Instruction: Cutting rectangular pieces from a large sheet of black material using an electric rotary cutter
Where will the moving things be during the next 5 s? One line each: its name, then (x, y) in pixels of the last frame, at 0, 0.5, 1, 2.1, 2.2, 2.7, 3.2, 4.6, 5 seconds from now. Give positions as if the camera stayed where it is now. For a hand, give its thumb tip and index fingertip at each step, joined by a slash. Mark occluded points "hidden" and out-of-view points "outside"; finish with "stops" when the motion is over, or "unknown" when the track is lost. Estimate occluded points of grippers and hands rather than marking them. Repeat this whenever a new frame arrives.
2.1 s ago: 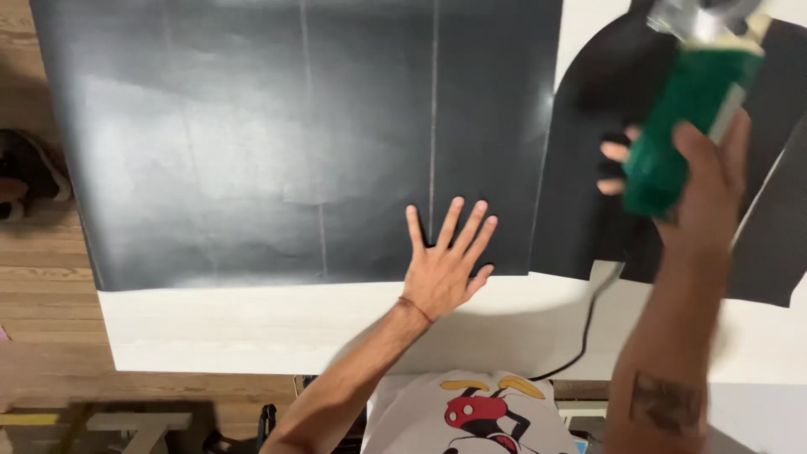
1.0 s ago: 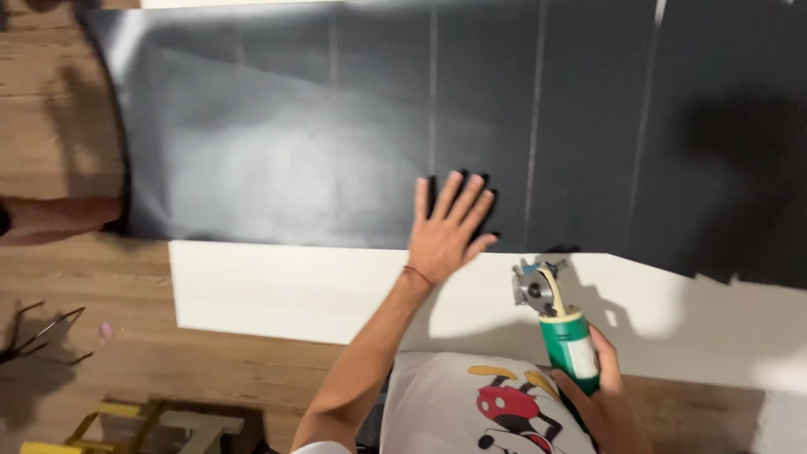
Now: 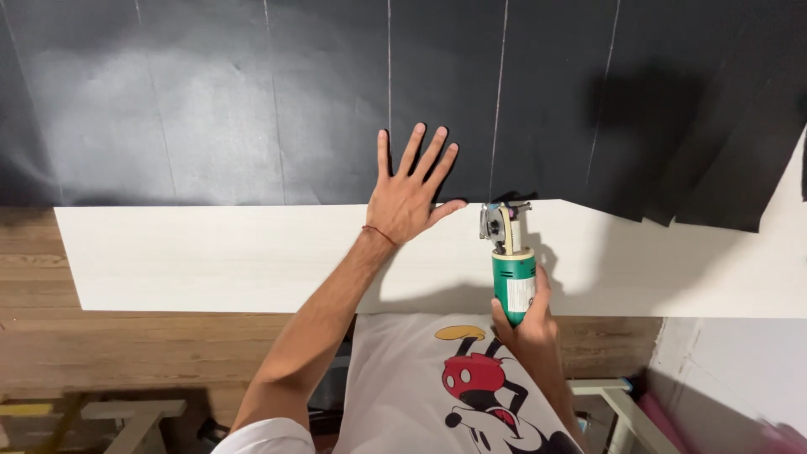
green electric rotary cutter: (512, 267) (511, 267) (510, 257) (512, 226) (512, 224) (513, 213) (515, 197) (521, 141) (522, 124)
right hand: (497, 306)/(533, 270) (493, 302)/(535, 267) (494, 294)/(534, 256) (493, 265)/(533, 227) (493, 263)/(531, 224) (492, 252)/(534, 213) (486, 237)/(537, 196) (491, 178)/(548, 136) (492, 159)/(550, 116)

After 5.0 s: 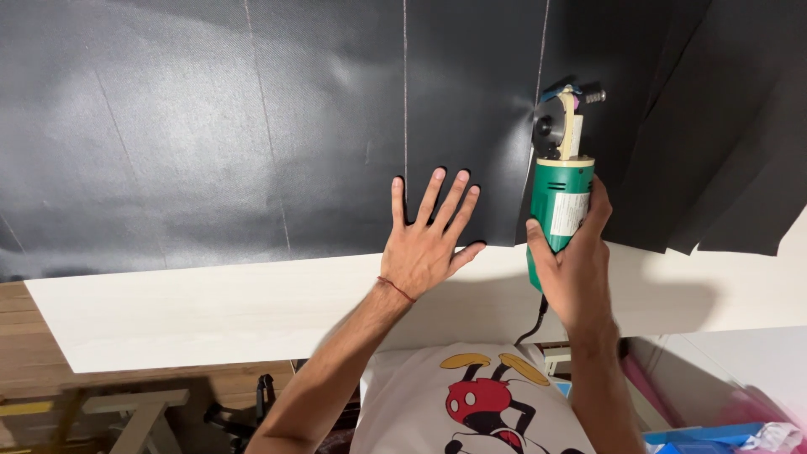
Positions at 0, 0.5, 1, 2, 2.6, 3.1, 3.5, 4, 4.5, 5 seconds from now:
green electric rotary cutter: (560, 184) (566, 161) (574, 133) (584, 82) (591, 53) (597, 33) outside (662, 85) (533, 319) (536, 295)
large black sheet with chalk lines: (296, 120) (296, 120) (296, 120) (296, 120) (296, 120) (296, 120) (296, 120) (283, 103) (325, 113) (333, 136)
black rectangular piece: hidden hidden hidden hidden hidden hidden (599, 130) (648, 99) (690, 148) (690, 148)
left hand: (488, 239)/(480, 186) (489, 240)/(481, 186) (488, 239)/(481, 186) (487, 238)/(482, 187) (487, 238)/(481, 188) (490, 241)/(479, 188) (489, 241)/(479, 189) (524, 251)/(527, 195) (451, 221)/(441, 162) (449, 221)/(438, 163)
right hand: (526, 223)/(591, 176) (532, 200)/(598, 151) (536, 173)/(604, 123) (539, 129)/(616, 73) (548, 102)/(626, 39) (563, 77)/(625, 19) (575, 29)/outside (643, 130)/(694, 75) (520, 355)/(559, 312) (520, 333)/(564, 293)

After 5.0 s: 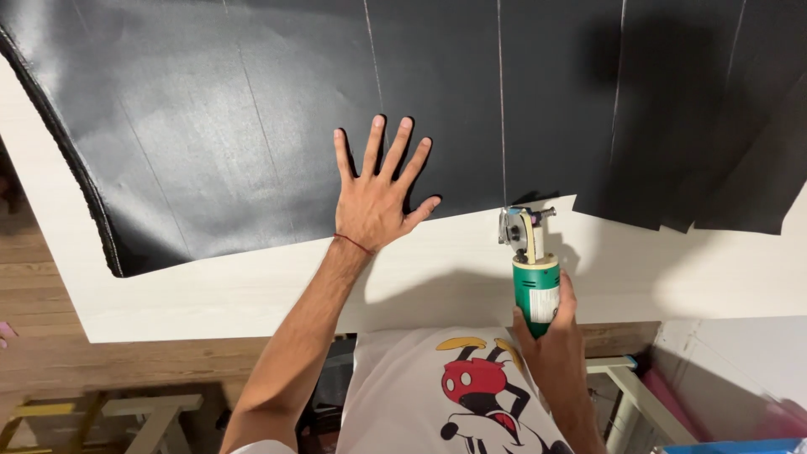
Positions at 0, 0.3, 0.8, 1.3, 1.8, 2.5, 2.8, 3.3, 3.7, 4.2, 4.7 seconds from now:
green electric rotary cutter: (533, 275) (537, 270) (536, 268) (538, 260) (539, 247) (541, 231) (541, 217) (543, 203) (544, 192) (545, 170) (548, 149)
left hand: (441, 197)/(429, 138) (444, 199)/(431, 140) (444, 201)/(429, 141) (445, 203)/(431, 143) (445, 203)/(431, 145) (444, 205)/(434, 149) (445, 206)/(436, 149) stops
right hand: (517, 312)/(562, 273) (521, 307)/(565, 267) (519, 305)/(566, 265) (521, 297)/(563, 255) (522, 289)/(565, 245) (515, 270)/(563, 225) (514, 258)/(564, 211) (513, 245)/(570, 198) (518, 229)/(573, 181) (519, 209)/(575, 156) (520, 187)/(580, 131)

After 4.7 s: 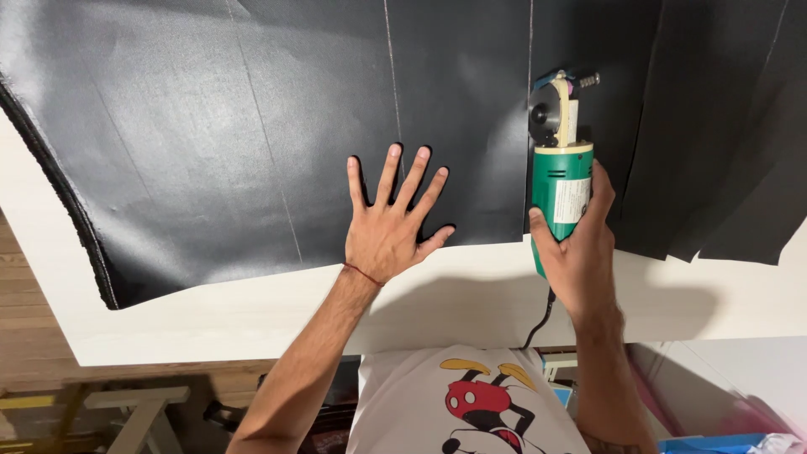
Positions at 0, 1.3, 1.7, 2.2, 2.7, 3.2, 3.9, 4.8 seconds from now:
green electric rotary cutter: (562, 175) (572, 107) (578, 81) (583, 47) (585, 15) (620, 2) (484, 294) (481, 269)
large black sheet with chalk lines: (333, 121) (333, 121) (333, 121) (333, 121) (333, 121) (278, 113) (277, 111) (293, 105)
black rectangular piece: hidden hidden hidden hidden (568, 159) (582, 136) (575, 69) (575, 69)
left hand: (456, 225)/(450, 170) (457, 226)/(452, 171) (460, 229)/(450, 169) (460, 230)/(451, 170) (460, 230)/(450, 170) (472, 226)/(460, 162) (391, 197)/(369, 139) (392, 200)/(372, 139)
right hand: (532, 212)/(595, 159) (540, 148)/(610, 85) (549, 128)/(605, 68) (555, 89)/(618, 24) (560, 45)/outside (594, 19)/outside (474, 336)/(515, 286) (471, 313)/(511, 265)

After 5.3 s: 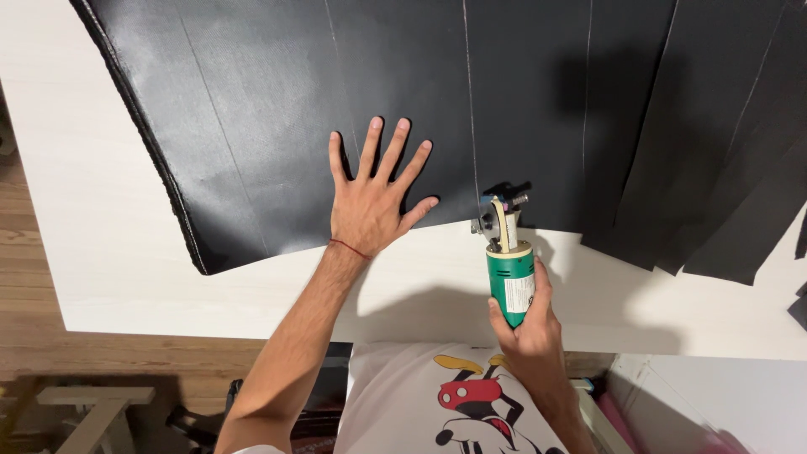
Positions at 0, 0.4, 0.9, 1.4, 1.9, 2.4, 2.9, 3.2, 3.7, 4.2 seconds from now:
green electric rotary cutter: (508, 265) (508, 255) (510, 241) (510, 226) (512, 209) (514, 190) (516, 170) (517, 154) (518, 124) (519, 94)
right hand: (495, 306)/(535, 260) (494, 296)/(534, 252) (493, 283)/(537, 239) (487, 267)/(539, 218) (487, 253)/(540, 205) (488, 233)/(542, 183) (489, 209)/(545, 155) (487, 195)/(547, 138) (489, 165)/(549, 103) (486, 140)/(547, 74)

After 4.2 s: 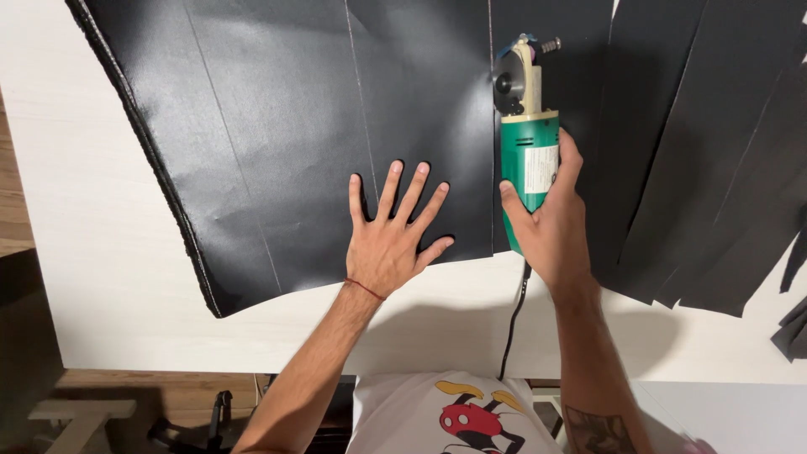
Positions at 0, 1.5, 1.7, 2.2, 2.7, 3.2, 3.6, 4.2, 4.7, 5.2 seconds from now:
green electric rotary cutter: (528, 144) (532, 33) (532, 15) (581, 83) (557, 347) (578, 362) (638, 317) (625, 310) (627, 321) (581, 356)
large black sheet with chalk lines: (340, 131) (340, 131) (340, 131) (327, 116) (360, 148) stops
black rectangular piece: hidden (543, 148) (543, 148) (531, 104) (557, 119) stops
left hand: (454, 236)/(449, 184) (454, 240)/(446, 187) (453, 241)/(445, 188) (455, 227)/(451, 172) (425, 316)/(396, 254) (423, 304)/(390, 272) (450, 310)/(434, 294) (458, 322)/(445, 296) (460, 322)/(447, 296) (440, 315)/(432, 296)
right hand: (496, 185)/(556, 126) (509, 75)/(558, 16) (510, 50)/outside (561, 126)/(597, 74) (559, 386)/(572, 329) (581, 395)/(589, 343) (640, 337)/(647, 309) (629, 329)/(644, 297) (630, 341)/(644, 305) (579, 388)/(601, 334)

